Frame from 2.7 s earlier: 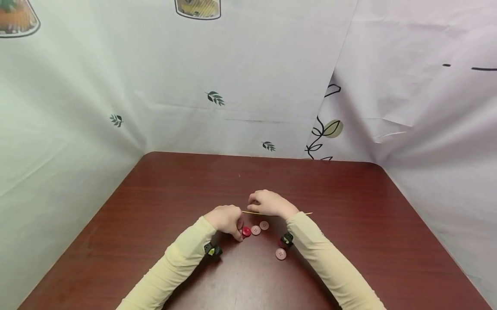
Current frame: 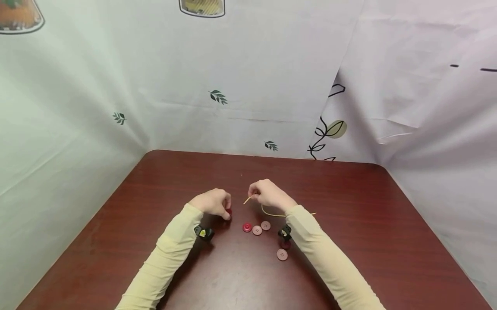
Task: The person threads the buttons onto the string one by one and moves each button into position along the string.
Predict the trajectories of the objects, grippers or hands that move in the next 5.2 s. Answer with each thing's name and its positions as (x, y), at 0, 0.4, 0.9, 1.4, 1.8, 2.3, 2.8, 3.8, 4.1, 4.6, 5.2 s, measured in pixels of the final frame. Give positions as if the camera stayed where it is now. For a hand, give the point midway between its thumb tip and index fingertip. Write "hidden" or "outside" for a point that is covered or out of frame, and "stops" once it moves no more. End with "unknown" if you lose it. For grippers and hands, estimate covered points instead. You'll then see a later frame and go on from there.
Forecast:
yellow string: (269, 214) (274, 215) (285, 214) (287, 213) (286, 213) (286, 213) (285, 215) (283, 215) (283, 215) stops
dark maroon button: (229, 214) (242, 201) (249, 194) (253, 190) (255, 190) stops
left hand: (223, 217) (237, 206) (247, 198) (251, 193) (252, 193) (252, 193) (252, 194) stops
right hand: (248, 199) (253, 195) (259, 192) (262, 193) (260, 194) stops

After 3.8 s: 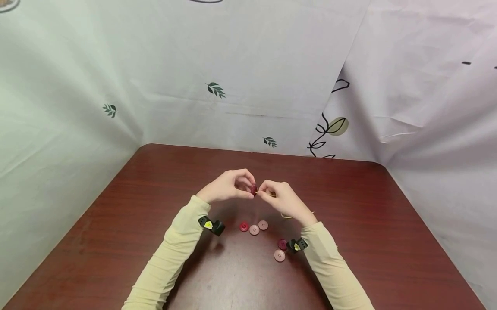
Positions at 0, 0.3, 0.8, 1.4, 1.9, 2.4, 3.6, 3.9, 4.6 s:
yellow string: (282, 215) (281, 215) (279, 215) (277, 216) (277, 216) (275, 215) (269, 186) (270, 187) (272, 190)
dark maroon button: (254, 189) (254, 191) (254, 191) (256, 191) (256, 191) (256, 187) (275, 186) (277, 187) (285, 193)
left hand: (250, 193) (250, 195) (252, 197) (252, 196) (251, 193) (250, 192) (239, 182) (236, 181) (233, 184)
right hand: (256, 197) (255, 196) (255, 196) (255, 195) (253, 197) (251, 192) (269, 190) (274, 192) (283, 197)

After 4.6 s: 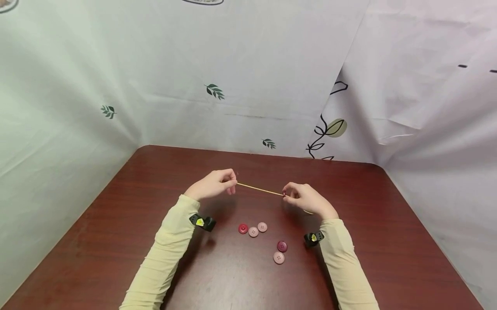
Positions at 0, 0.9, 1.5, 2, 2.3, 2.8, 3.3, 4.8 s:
yellow string: (272, 192) (271, 191) (270, 190) (269, 190) (268, 190) (266, 192) (265, 194) (266, 203)
dark maroon button: (284, 195) (293, 195) (297, 195) (299, 196) (301, 196) (303, 198) (304, 202) (303, 208)
left hand: (232, 186) (228, 183) (224, 182) (222, 182) (220, 183) (218, 183) (217, 184) (219, 188)
right hand: (282, 199) (291, 200) (295, 200) (297, 201) (299, 201) (301, 203) stops

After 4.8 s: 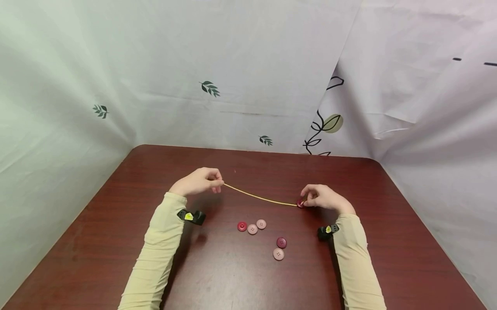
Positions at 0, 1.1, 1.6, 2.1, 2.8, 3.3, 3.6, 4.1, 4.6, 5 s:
yellow string: (264, 200) (264, 204) (268, 209) (269, 208) (269, 209) (269, 210) (267, 211) (266, 213) stops
bright red button: (242, 226) (242, 226) (242, 226) (242, 226) (243, 227) (243, 226) (243, 226) (241, 211) (239, 207) (239, 208)
left hand: (217, 186) (239, 186) (245, 187) (240, 202) (237, 233) (237, 232) (236, 232) (236, 217) (234, 211) (237, 210)
right hand: (302, 202) (250, 186) (250, 191) (257, 187) (261, 187) (261, 188) (260, 191) (260, 194) (259, 197) (258, 199)

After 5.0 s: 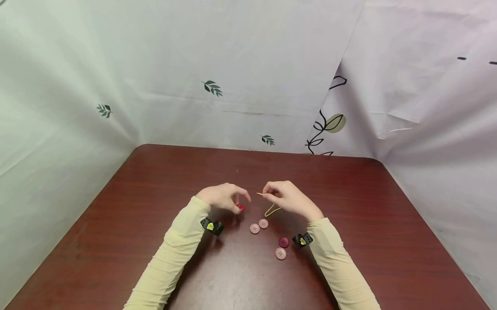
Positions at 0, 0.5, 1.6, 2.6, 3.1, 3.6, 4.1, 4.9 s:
bright red button: (241, 208) (242, 196) (252, 195) (255, 195) (256, 196) (259, 194) (261, 194) (262, 191)
left hand: (239, 210) (240, 200) (249, 199) (251, 199) (253, 199) (254, 200) (254, 196) (254, 194)

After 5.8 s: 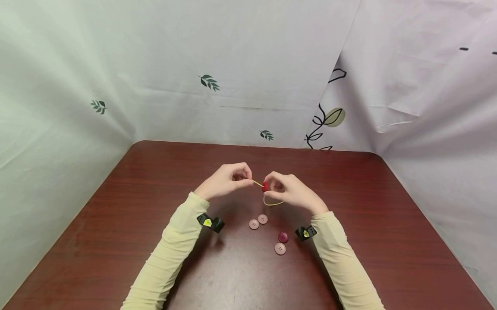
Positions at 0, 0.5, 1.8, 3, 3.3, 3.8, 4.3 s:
yellow string: (266, 204) (269, 200) (275, 185) (271, 182) (269, 186) (266, 190) (265, 196)
bright red button: (266, 187) (270, 189) (286, 190) (295, 194) (291, 200) stops
left hand: (247, 184) (246, 181) (238, 169) (233, 165) (234, 166) (236, 169) (241, 174)
right hand: (262, 192) (267, 195) (284, 194) (294, 196) (296, 196) (294, 185) (278, 174)

